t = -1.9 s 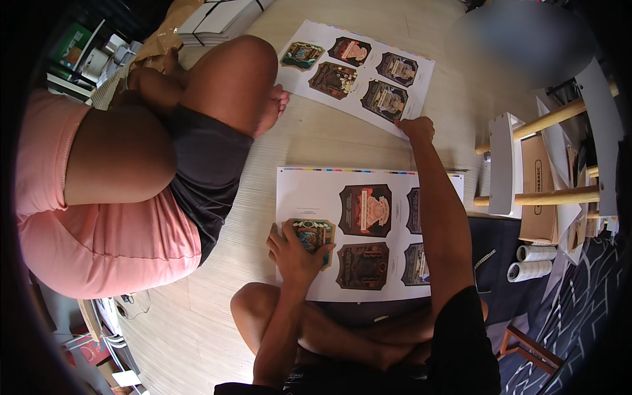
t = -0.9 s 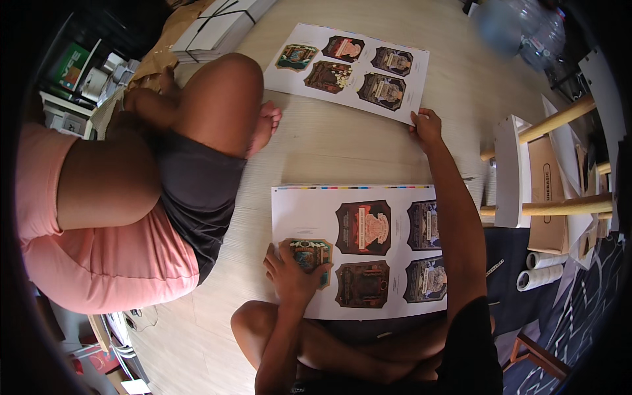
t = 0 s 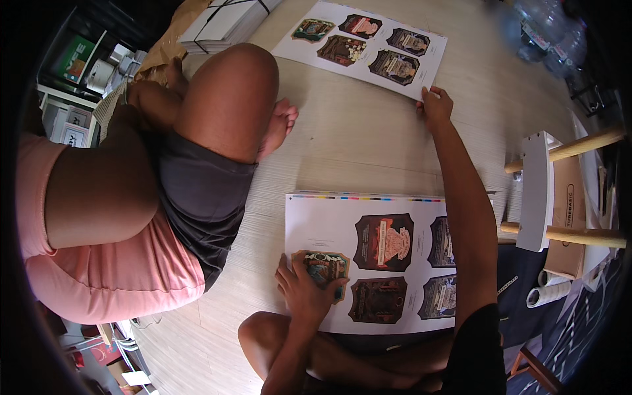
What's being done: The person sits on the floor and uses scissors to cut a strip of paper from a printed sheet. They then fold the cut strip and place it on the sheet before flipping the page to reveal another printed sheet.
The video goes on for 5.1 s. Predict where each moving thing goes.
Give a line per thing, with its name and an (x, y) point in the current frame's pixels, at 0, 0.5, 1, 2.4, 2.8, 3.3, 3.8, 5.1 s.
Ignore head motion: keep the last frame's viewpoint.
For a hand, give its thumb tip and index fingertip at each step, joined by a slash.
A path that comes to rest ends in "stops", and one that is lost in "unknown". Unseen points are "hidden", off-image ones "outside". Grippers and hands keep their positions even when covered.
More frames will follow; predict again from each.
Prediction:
white sheet printed with six labels: (385, 273) (385, 273) (386, 271) (400, 116) (397, 115) (398, 124) stops
small metal tool with holes: hidden hidden hidden hidden hidden (370, 296) (404, 356) (384, 338)
left hand: (343, 281)/(299, 253) (344, 283)/(300, 254) (341, 281)/(297, 251) (338, 270)/(305, 250) (339, 270)/(306, 251) (369, 305)/(373, 291) (401, 360)/(410, 352) (387, 342)/(387, 334)
right hand: (423, 88)/(428, 88) (433, 78)/(437, 77) (445, 194)/(460, 176) (476, 124)/(494, 124) (471, 131)/(490, 131) (420, 307)/(424, 299) (415, 359)/(419, 356) (470, 306)/(474, 298)

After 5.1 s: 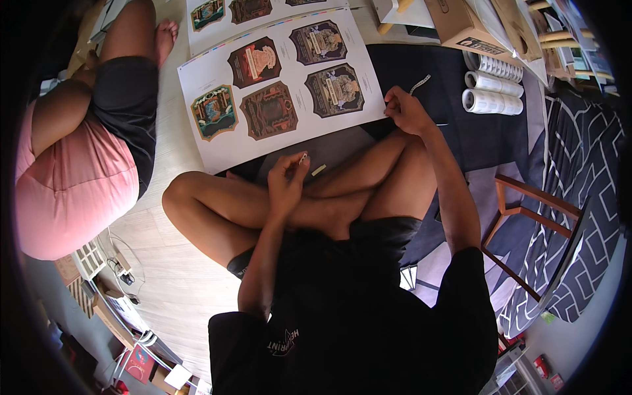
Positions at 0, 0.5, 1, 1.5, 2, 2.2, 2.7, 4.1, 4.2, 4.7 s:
small metal tool with holes: (302, 159) (307, 155) (308, 155) (307, 155) (305, 152) (305, 151) (302, 151) (307, 168) (309, 170) (296, 200)
left hand: (306, 162)/(304, 155) (311, 160)/(309, 153) (311, 160)/(310, 150) (297, 155)/(309, 149) (301, 158)/(308, 148) (303, 158)/(307, 149) (303, 156)/(305, 148) (311, 173)/(302, 150) (310, 178)/(301, 151) (300, 212)/(284, 176)
right hand: (389, 112)/(389, 102) (391, 112)/(389, 101) (392, 112)/(387, 101) (391, 119)/(388, 99) (386, 114)/(398, 105) (382, 110)/(396, 104) (381, 101)/(397, 100) (314, 164)/(310, 162) (313, 166)/(310, 163) (291, 180)/(292, 179)

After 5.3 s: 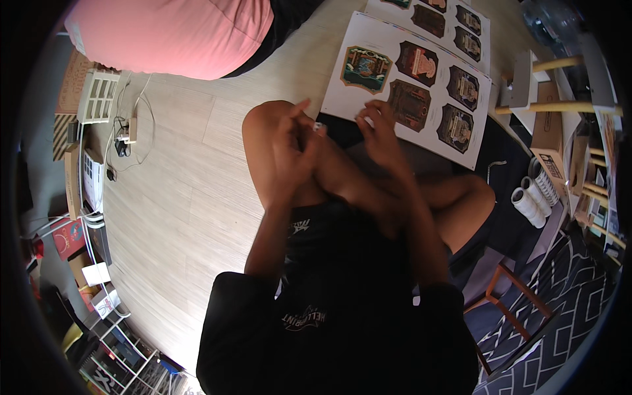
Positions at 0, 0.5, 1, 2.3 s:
small metal tool with holes: (317, 126) (284, 111) stops
left hand: (324, 132)/(310, 101) (276, 113)/(276, 89) (275, 118)/(275, 92) (268, 114)/(272, 91)
right hand: (359, 120)/(361, 117) (335, 109)/(334, 108) (331, 108)/(333, 103) (469, 124)/(487, 134)

